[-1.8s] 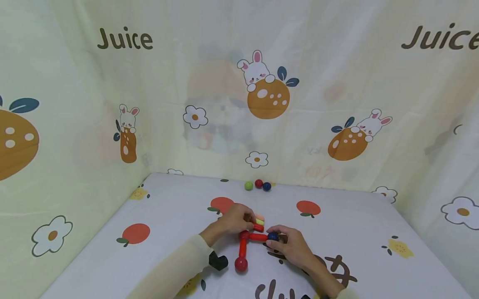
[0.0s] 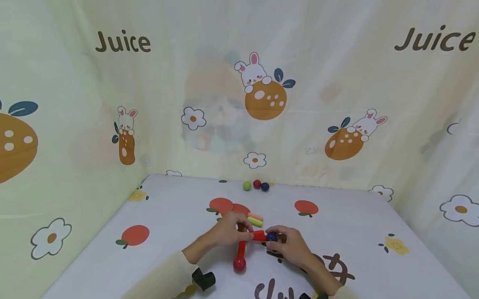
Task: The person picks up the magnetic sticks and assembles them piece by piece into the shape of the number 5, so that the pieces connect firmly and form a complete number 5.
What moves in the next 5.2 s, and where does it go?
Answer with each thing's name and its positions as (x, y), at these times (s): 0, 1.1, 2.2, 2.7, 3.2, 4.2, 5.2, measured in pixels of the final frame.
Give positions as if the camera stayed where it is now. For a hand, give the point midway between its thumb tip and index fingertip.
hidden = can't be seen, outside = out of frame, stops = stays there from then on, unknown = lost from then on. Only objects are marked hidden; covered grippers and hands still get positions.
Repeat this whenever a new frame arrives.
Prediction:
red magnetic stick: (257, 235) (257, 264) (254, 264) (252, 259) stops
left hand: (261, 231) (262, 259) (258, 248) (250, 239) stops
right hand: (272, 234) (273, 235) (271, 234) (272, 234) (272, 217) (271, 188) (271, 198)

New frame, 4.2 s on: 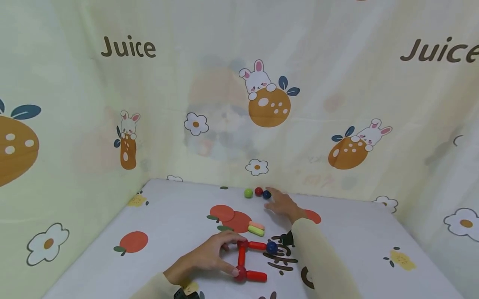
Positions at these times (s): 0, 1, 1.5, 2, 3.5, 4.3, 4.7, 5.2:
blue magnetic ball: (266, 194) (270, 202) (273, 207) (274, 217) (271, 265) stops
right hand: (272, 196) (273, 206) (276, 208) (277, 215) (276, 257) (276, 258) (276, 258) (274, 231)

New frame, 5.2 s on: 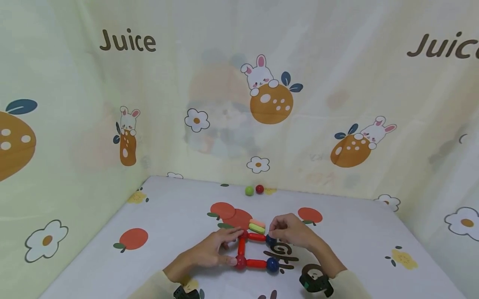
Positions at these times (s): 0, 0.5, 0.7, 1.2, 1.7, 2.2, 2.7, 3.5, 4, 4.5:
pink magnetic stick: (257, 223) (257, 223) (255, 222) (255, 221) (257, 221) (257, 222) (264, 218) (277, 239) (278, 267) (275, 280)
right hand: (275, 230) (270, 221) (266, 221) (263, 221) (260, 221) (262, 222) (267, 216) (281, 230) (280, 250) (275, 259)

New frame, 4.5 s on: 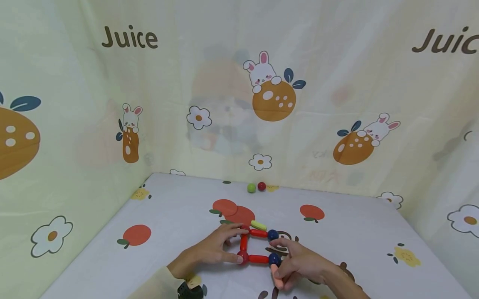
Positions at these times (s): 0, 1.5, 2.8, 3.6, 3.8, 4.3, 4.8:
red magnetic ball: (261, 186) (261, 186) (261, 186) (261, 188) (263, 193) (270, 199) (272, 214)
right hand: (277, 256) (277, 261) (274, 197) (266, 188) (268, 192) (274, 206) (274, 215)

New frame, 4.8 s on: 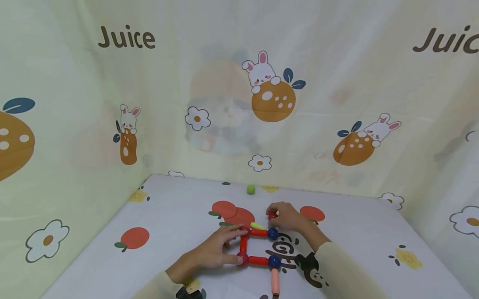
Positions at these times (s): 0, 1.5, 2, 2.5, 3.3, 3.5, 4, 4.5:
red magnetic ball: (272, 216) (279, 222) (277, 224) (279, 226) (280, 265) (277, 280) (275, 297) (277, 298)
right hand: (274, 217) (279, 219) (278, 222) (279, 224) (279, 264) (277, 276) (275, 294) (276, 296)

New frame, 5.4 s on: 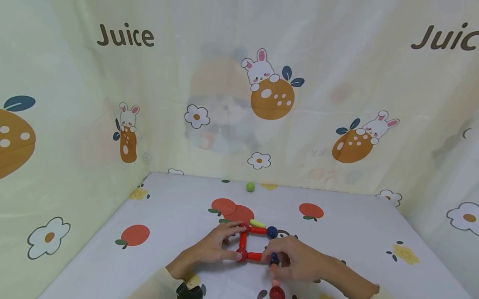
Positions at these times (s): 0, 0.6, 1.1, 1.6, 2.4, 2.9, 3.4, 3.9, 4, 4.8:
green magnetic ball: (250, 187) (250, 187) (250, 187) (249, 187) (252, 191) (254, 199) (253, 208) (249, 215) stops
yellow-green magnetic stick: (257, 223) (257, 223) (257, 223) (257, 223) (257, 223) (257, 223) (257, 223) (261, 223) (262, 223) (269, 223)
right hand: (272, 263) (264, 225) (260, 201) (255, 191) (258, 192) (259, 202) (254, 212) (257, 212) (260, 213) (278, 222)

